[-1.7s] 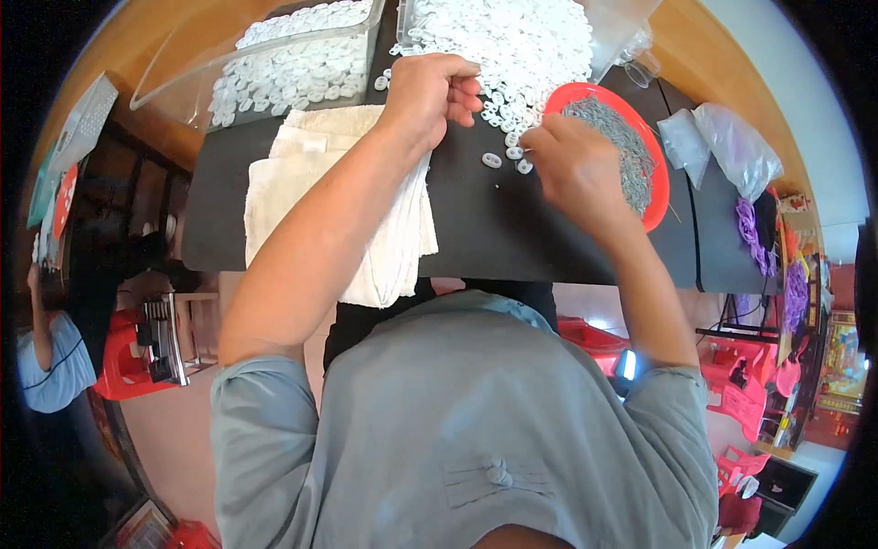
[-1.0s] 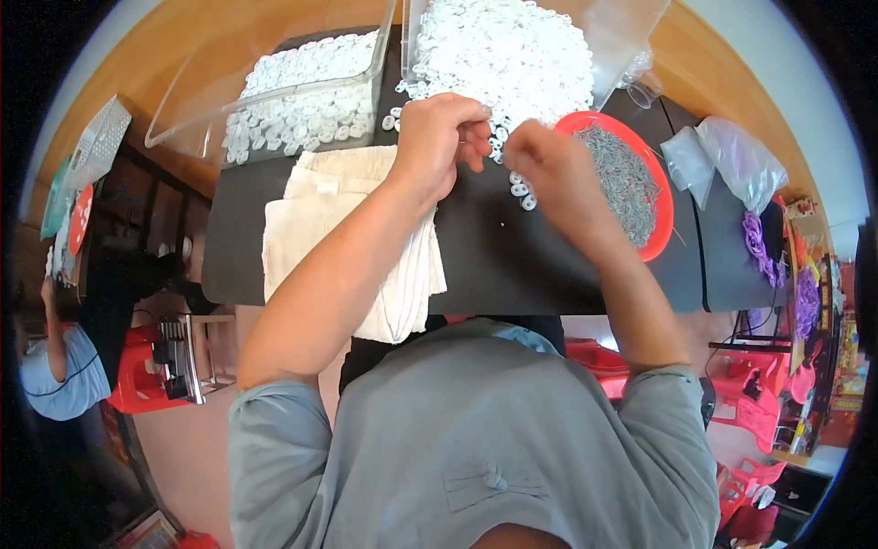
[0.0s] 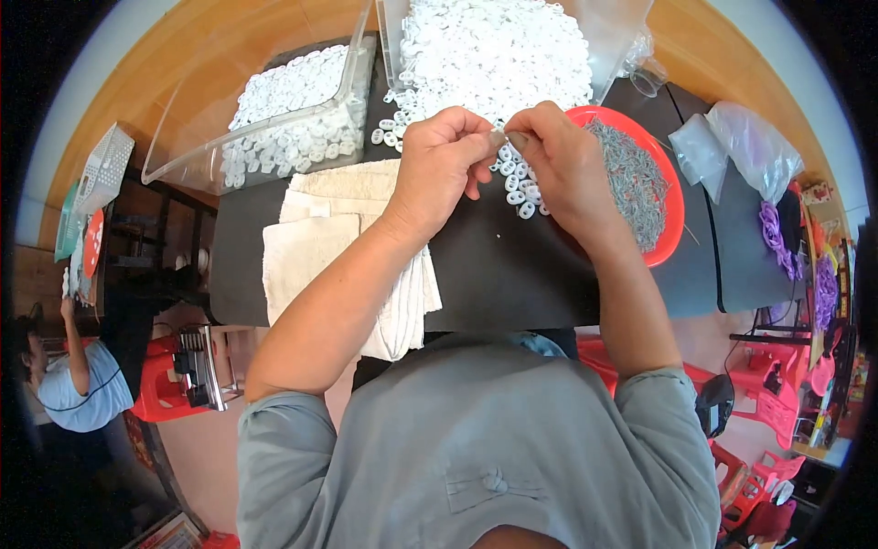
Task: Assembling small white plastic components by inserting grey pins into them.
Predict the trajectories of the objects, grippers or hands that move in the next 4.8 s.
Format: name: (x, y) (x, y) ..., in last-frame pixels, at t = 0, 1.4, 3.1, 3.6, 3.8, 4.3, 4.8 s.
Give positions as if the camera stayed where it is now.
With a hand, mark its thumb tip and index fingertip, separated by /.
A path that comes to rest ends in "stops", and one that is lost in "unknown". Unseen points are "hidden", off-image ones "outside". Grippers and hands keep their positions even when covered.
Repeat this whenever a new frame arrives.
white oval plastic piece: (503, 135) (523, 128) (513, 128) (504, 131) (505, 128) (510, 130) (514, 140)
left hand: (499, 135)/(497, 142) (490, 131)/(487, 140) (489, 135)/(490, 143) (496, 136)/(496, 142) (497, 134)/(497, 140) (501, 135)/(501, 138) (520, 152)/(514, 128)

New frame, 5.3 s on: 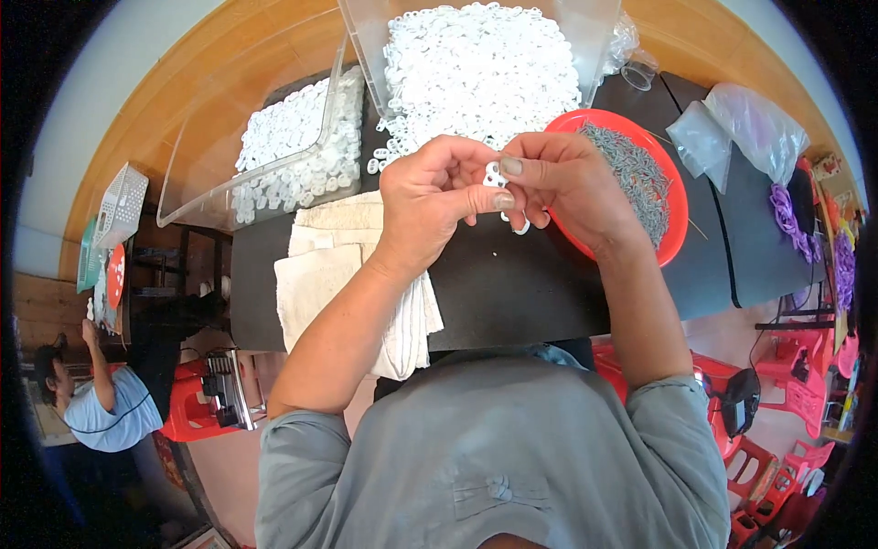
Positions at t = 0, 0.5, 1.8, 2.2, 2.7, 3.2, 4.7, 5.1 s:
white oval plastic piece: (494, 174) (489, 181) hidden hidden hidden (481, 140) (477, 147) (486, 145)
left hand: (506, 194)/(494, 159) (515, 196)/(494, 170) (424, 128)/(422, 127) (426, 127)/(424, 125) (467, 131)/(474, 136) (468, 139)/(480, 143) (469, 146)/(482, 141) (471, 145)/(482, 151)
right hand: (505, 161)/(505, 180) (500, 169)/(501, 188) (472, 154)/(460, 147) (461, 153)/(459, 145) (481, 125)/(482, 122) (492, 131)/(492, 128) (493, 156)/(482, 134) (496, 145)/(491, 139)

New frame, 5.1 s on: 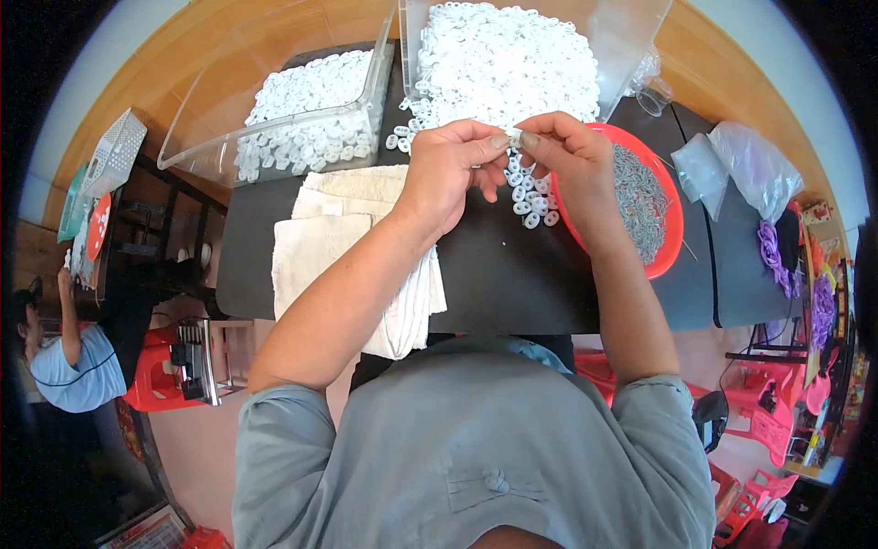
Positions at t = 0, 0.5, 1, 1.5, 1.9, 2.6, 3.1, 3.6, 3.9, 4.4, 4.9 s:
white oval plastic piece: hidden hidden hidden hidden hidden (478, 170) (479, 171) (463, 200) stops
left hand: (501, 136)/(508, 144) (494, 131)/(501, 139) (458, 105)/(468, 123) (435, 89)/(453, 113) (421, 70)/(446, 92) (432, 74)/(453, 100) (455, 81)/(464, 107) (468, 92)/(473, 115) (477, 109)/(476, 125) (503, 142)/(496, 155) (521, 168)/(516, 172)
right hand: (523, 141)/(518, 135) (511, 152)/(514, 128) (404, 15)/outside (518, 126)/(516, 117) (477, 142)/(463, 141) (488, 162)/(485, 157) (488, 167)/(487, 159) (572, 167)/(573, 156) (621, 210)/(621, 196) (628, 201)/(632, 194) (630, 201)/(630, 196)

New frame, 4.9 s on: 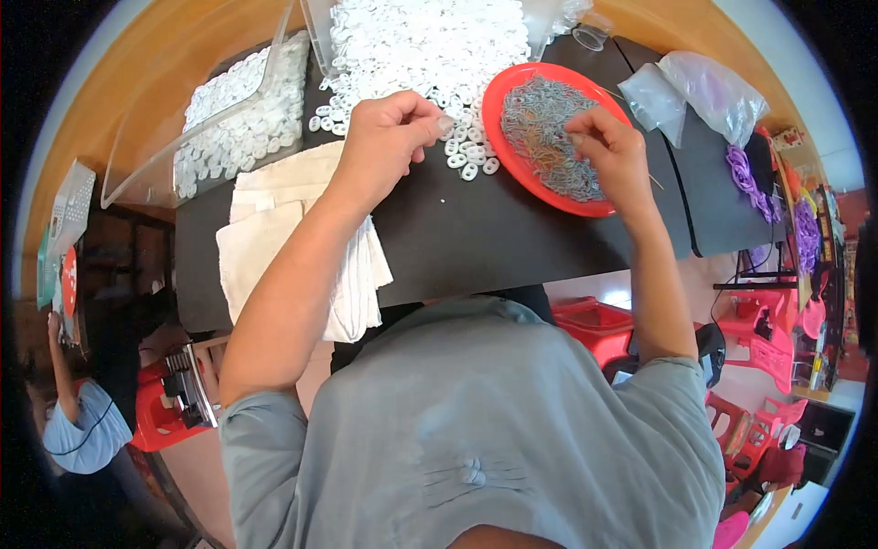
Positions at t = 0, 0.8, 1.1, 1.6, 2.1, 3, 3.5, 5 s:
small grey pin: (568, 135) (466, 123) (458, 122) (460, 125) (447, 111) (419, 83) (420, 86) (419, 138)
left hand: (445, 122)/(442, 127) (459, 136)/(455, 126) (454, 125)/(447, 121) (450, 125)/(454, 132) (456, 130)/(456, 138) (403, 84)/(411, 99) (326, 180)/(320, 180) (395, 179)/(393, 164)
right hand: (575, 135)/(574, 130) (481, 121)/(472, 97) (472, 118)/(462, 95) (479, 126)/(462, 98) (548, 103)/(531, 87) (432, 88)/(433, 84) (428, 90)/(424, 86) (434, 138)/(433, 132)

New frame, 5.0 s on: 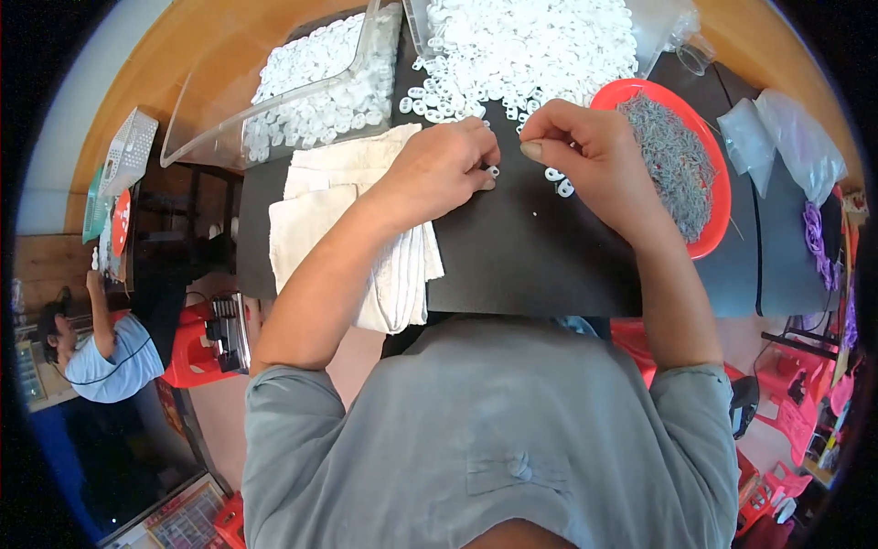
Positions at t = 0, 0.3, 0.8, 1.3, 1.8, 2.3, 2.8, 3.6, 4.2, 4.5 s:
white oval plastic piece: (492, 172) (498, 175) hidden hidden hidden (522, 106) (525, 110) (521, 117) (527, 110) (526, 112)
small grey pin: (521, 144) (523, 142) (520, 145) (527, 130) (530, 116) (539, 101) (535, 105) (526, 115) stops
left hand: (487, 178)/(487, 162) (492, 180)/(489, 166) (494, 180)/(488, 170) (495, 180)/(491, 172) (492, 133)/(490, 128) (515, 98)/(514, 95) (519, 106)/(515, 102) (515, 111)/(515, 108) (514, 106)/(515, 104) (520, 114)/(520, 121)
right hand: (537, 147)/(537, 141) (536, 147)/(538, 141) (535, 147)/(536, 140) (537, 138)/(539, 130) (540, 121)/(539, 117) (552, 103)/(544, 99) (544, 106)/(538, 104) (534, 115)/(531, 113) (540, 112)/(541, 105) (541, 114)/(542, 107)

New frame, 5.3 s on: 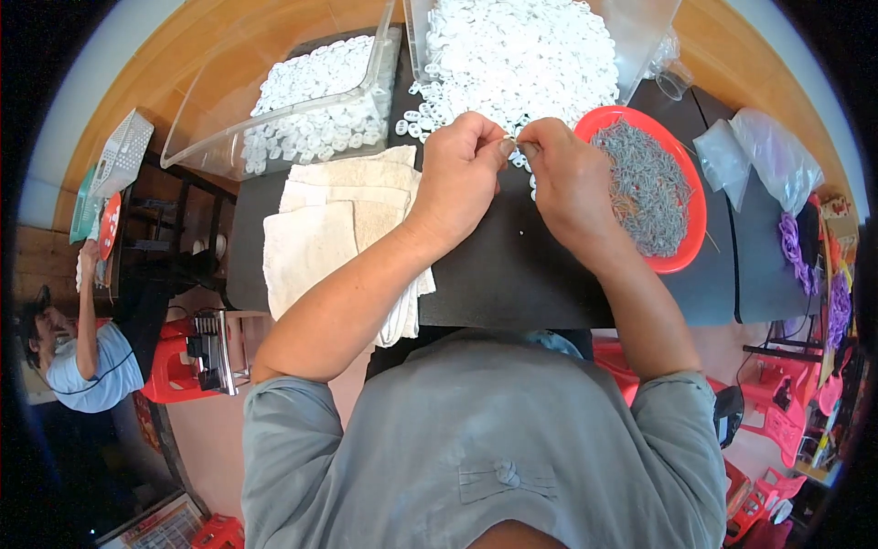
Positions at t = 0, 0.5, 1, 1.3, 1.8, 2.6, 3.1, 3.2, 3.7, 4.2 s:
white oval plastic piece: hidden hidden hidden hidden hidden hidden hidden hidden (453, 153) (507, 122)
left hand: (510, 142)/(505, 151) (503, 143)/(498, 152) (507, 148)/(502, 157) (511, 145)/(505, 152) (559, 194)/(551, 200) (460, 103)/(468, 112) (453, 91)/(465, 97) (447, 90)/(458, 94) (456, 100)/(475, 105) (465, 100)/(476, 104)
right hand: (528, 145)/(529, 137) (525, 146)/(523, 142) (520, 150)/(518, 151) (532, 137)/(526, 132) (506, 90)/(492, 78) (505, 92)/(499, 90) (512, 103)/(510, 96) (500, 125)/(495, 117) (453, 159)/(451, 151) (509, 125)/(498, 116)

